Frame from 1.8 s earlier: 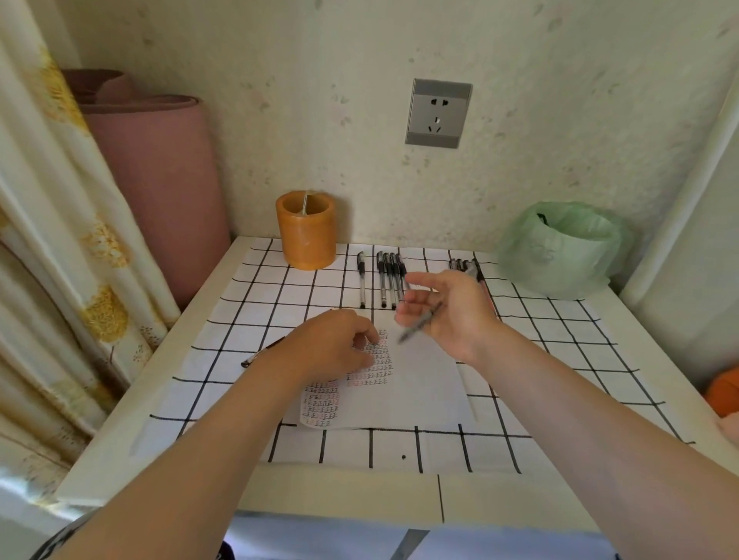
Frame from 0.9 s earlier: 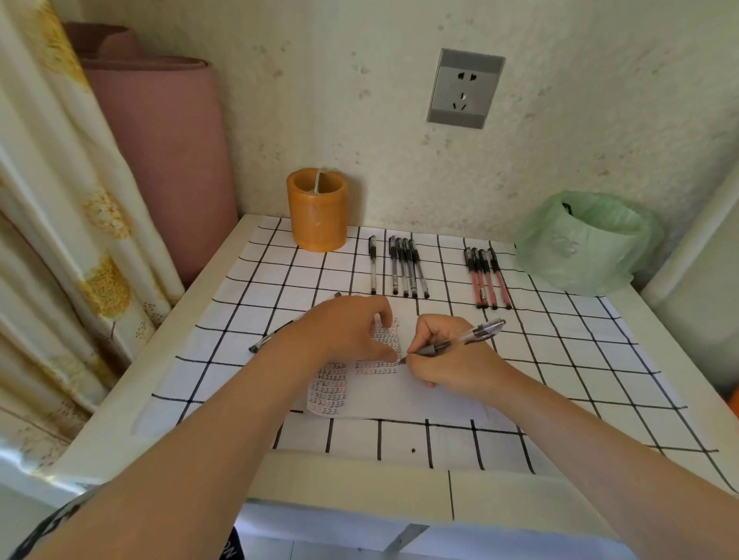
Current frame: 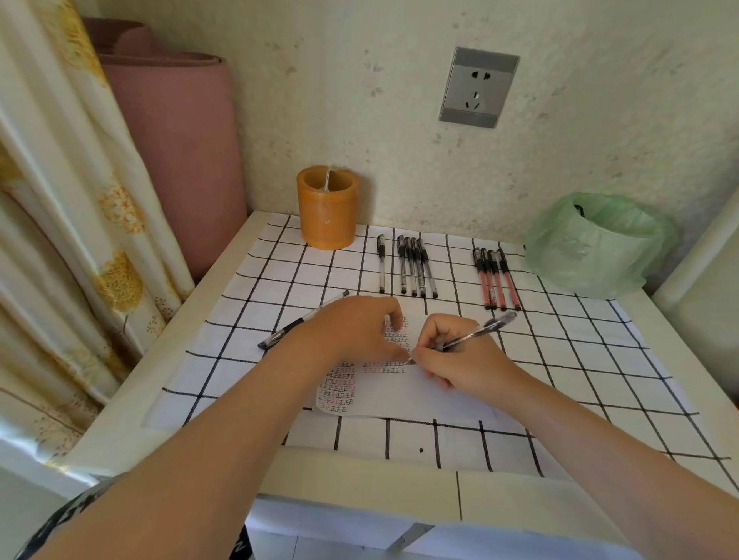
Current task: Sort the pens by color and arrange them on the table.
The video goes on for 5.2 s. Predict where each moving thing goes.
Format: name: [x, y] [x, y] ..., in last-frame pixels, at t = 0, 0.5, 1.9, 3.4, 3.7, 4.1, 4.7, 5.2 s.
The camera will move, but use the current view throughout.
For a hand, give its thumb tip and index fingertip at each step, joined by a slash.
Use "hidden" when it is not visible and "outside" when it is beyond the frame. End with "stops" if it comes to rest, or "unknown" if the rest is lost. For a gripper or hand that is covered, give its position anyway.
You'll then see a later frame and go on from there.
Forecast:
grey retractable pen: [464, 337] [463, 347] [463, 353] [462, 338] [460, 340] [461, 341] [460, 313] [429, 303]
left hand: [412, 353]/[401, 326] [411, 353]/[401, 325] [411, 353]/[400, 327] [406, 352]/[399, 330] [409, 354]/[399, 329] [410, 354]/[400, 328] [374, 310]/[378, 305] [319, 307]/[318, 293]
right hand: [417, 354]/[423, 355] [414, 359]/[430, 362] [414, 367]/[430, 366] [414, 355]/[430, 360] [409, 355]/[429, 360] [409, 358]/[433, 363] [441, 289]/[415, 309] [440, 251]/[435, 295]

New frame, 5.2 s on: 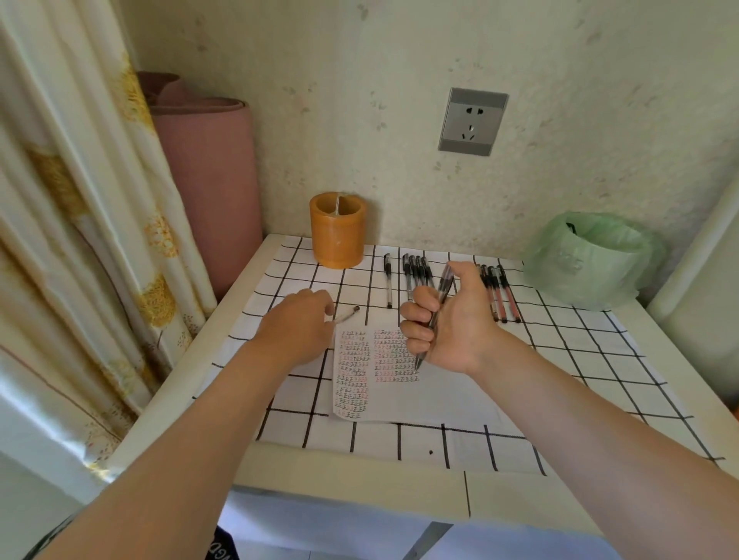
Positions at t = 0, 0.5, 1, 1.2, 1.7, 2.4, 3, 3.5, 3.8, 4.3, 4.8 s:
grey retractable pen: [434, 315] [375, 262] [375, 279] [375, 293] [378, 282] stops
clear black gel pen: [337, 322] [279, 335] [254, 312] [263, 305] [339, 283] [444, 310] [461, 321] [484, 326] [481, 318] [479, 320] [476, 355]
clear pen cap: hidden hidden hidden hidden hidden hidden hidden [400, 326] [390, 338] hidden hidden
left hand: [333, 321]/[331, 309] [304, 331]/[303, 327] [294, 318]/[298, 310] [298, 312]/[305, 306] [347, 298]/[349, 292] [398, 321]/[406, 318] [409, 328]/[409, 331] [405, 326]/[405, 328] [379, 330]/[382, 328] [419, 358]/[408, 334] [421, 359]/[409, 334]
right hand: [443, 268]/[439, 307] [370, 258]/[361, 262] [382, 289]/[360, 277] [388, 295]/[355, 274] [392, 280]/[393, 272] [404, 321]/[402, 322] [409, 331]/[414, 336] [410, 327]/[414, 330] [445, 323]/[430, 326] [435, 344]/[423, 346] [429, 374]/[438, 372]

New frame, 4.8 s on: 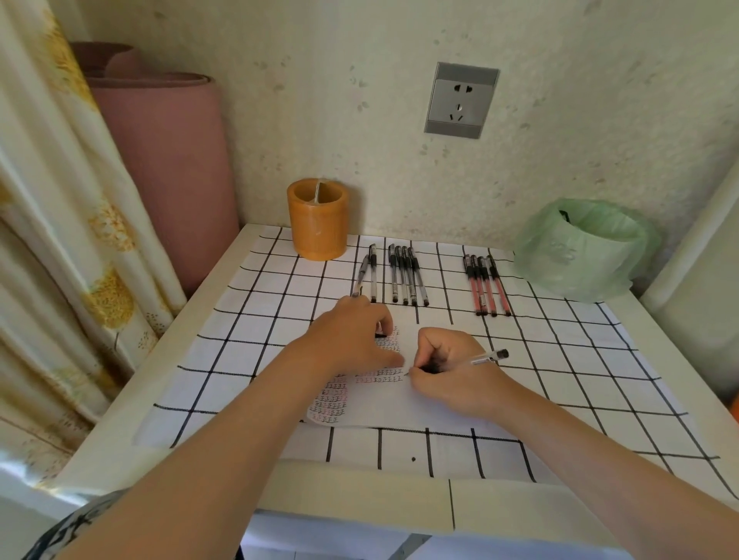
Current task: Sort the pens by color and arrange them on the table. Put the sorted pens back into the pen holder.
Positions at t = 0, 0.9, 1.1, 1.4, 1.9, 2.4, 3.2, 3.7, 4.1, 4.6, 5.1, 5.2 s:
clear black gel pen: [458, 364] [456, 367] [457, 365] [458, 367] [456, 370] [470, 339] [428, 319] [428, 320] [428, 341] [419, 335] [346, 296] [332, 288]
clear pen cap: hidden hidden hidden hidden hidden hidden [379, 323] [385, 322] [403, 355] [395, 342] [309, 265] [295, 262]
left hand: [405, 358]/[393, 331] [405, 359]/[392, 331] [406, 359]/[391, 330] [406, 359]/[391, 330] [405, 360]/[392, 331] [385, 333]/[384, 323] [371, 314]/[375, 313] [377, 315]/[382, 314] [421, 347]/[414, 358] [410, 334]/[402, 345] [324, 264]/[323, 259] [309, 260]/[307, 255]
right hand: [414, 374]/[423, 372] [411, 379]/[423, 377] [413, 377]/[425, 375] [412, 376]/[424, 376] [412, 380]/[422, 378] [424, 338]/[412, 332] [413, 322]/[405, 314] [415, 323]/[404, 316] [382, 370]/[432, 358] [382, 351]/[408, 343] [363, 310]/[357, 302] [361, 282]/[354, 288]

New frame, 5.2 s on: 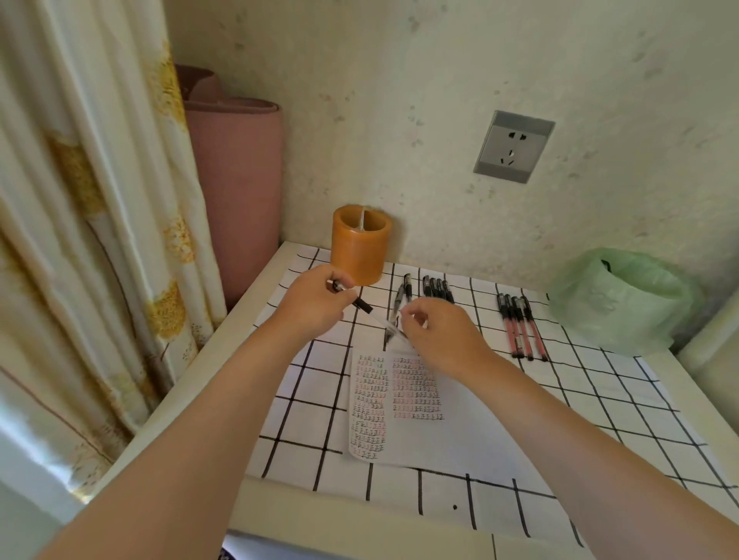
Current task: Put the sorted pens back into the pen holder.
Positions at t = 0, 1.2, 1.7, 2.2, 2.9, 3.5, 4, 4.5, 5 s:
clear black gel pen: [375, 316] [361, 332] [362, 333] hidden hidden hidden hidden hidden hidden
clear black gel pen: [408, 292] [374, 322] [362, 327] [360, 287] [364, 278] [362, 182] [352, 208] [357, 217] [357, 217]
left hand: [355, 287]/[354, 281] [343, 326]/[342, 293] [344, 328]/[340, 308] [359, 259]/[358, 244] [362, 248]/[352, 211] [361, 239]/[348, 214] [374, 244]/[354, 212] [355, 225]/[343, 206] [404, 296]/[409, 277]
right hand: [404, 314]/[397, 319] [386, 322]/[370, 317] [363, 330]/[358, 318] [348, 298]/[342, 292] [355, 275]/[344, 257] [356, 180]/[356, 170] [344, 214]/[354, 224] [384, 213]/[381, 206] [424, 308]/[443, 316]

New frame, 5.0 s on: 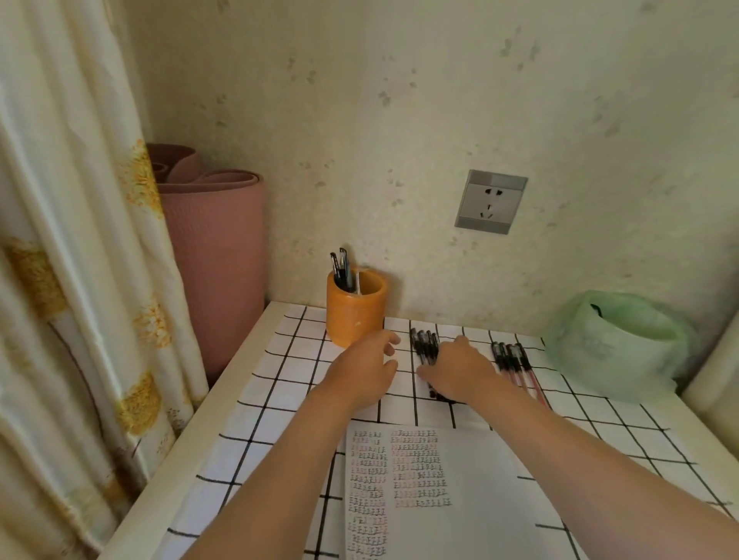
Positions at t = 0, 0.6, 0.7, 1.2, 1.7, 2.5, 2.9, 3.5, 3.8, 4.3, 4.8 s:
bunch of black pens: [431, 361] [410, 381] [409, 381] [383, 334] [375, 225] [344, 267] [344, 269] [344, 270] stops
bunch of red pens: [518, 367] [518, 367] [518, 367] [518, 367] [518, 367] [518, 367] [518, 367] [518, 367] [518, 367] [530, 374] [494, 381]
left hand: [396, 357]/[400, 335] [388, 381]/[386, 365] [387, 381]/[381, 369] [379, 311]/[382, 299] [325, 275]/[310, 251] [337, 288]/[343, 253] [332, 272]/[341, 241] [335, 254]/[333, 228] [418, 289]/[425, 285] [468, 369]/[466, 346] [448, 382]/[456, 356]
right hand: [418, 366]/[439, 373] [417, 383]/[399, 375] [410, 382]/[396, 373] [379, 338]/[371, 332] [363, 233]/[361, 220] [342, 275]/[351, 257] [340, 272]/[338, 267] [348, 268]/[358, 234] [448, 315]/[434, 306] [505, 380]/[507, 369] [491, 387]/[462, 363]

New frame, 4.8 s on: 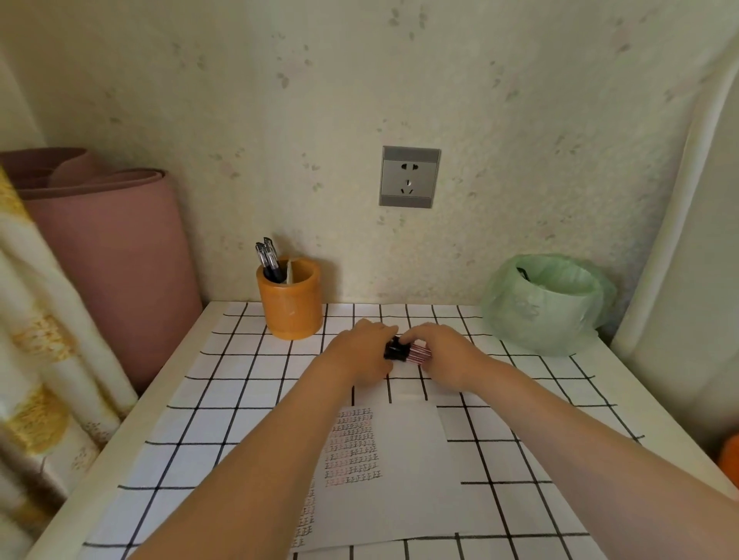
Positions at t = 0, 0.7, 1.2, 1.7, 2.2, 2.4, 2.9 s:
bunch of red pens: [413, 352] [382, 362] [308, 333] [234, 340] [177, 222] [188, 242] [194, 261]
left hand: [386, 359]/[395, 334] [372, 365]/[365, 352] [347, 308]/[358, 288] [337, 304]/[343, 280] [283, 283]/[241, 254] [301, 302]/[258, 264] [300, 295]/[264, 260]
right hand: [429, 359]/[401, 339] [393, 361]/[383, 349] [352, 329]/[346, 325] [325, 326]/[317, 318] [305, 218]/[305, 204] [301, 240]/[300, 229] [298, 261]/[300, 269]

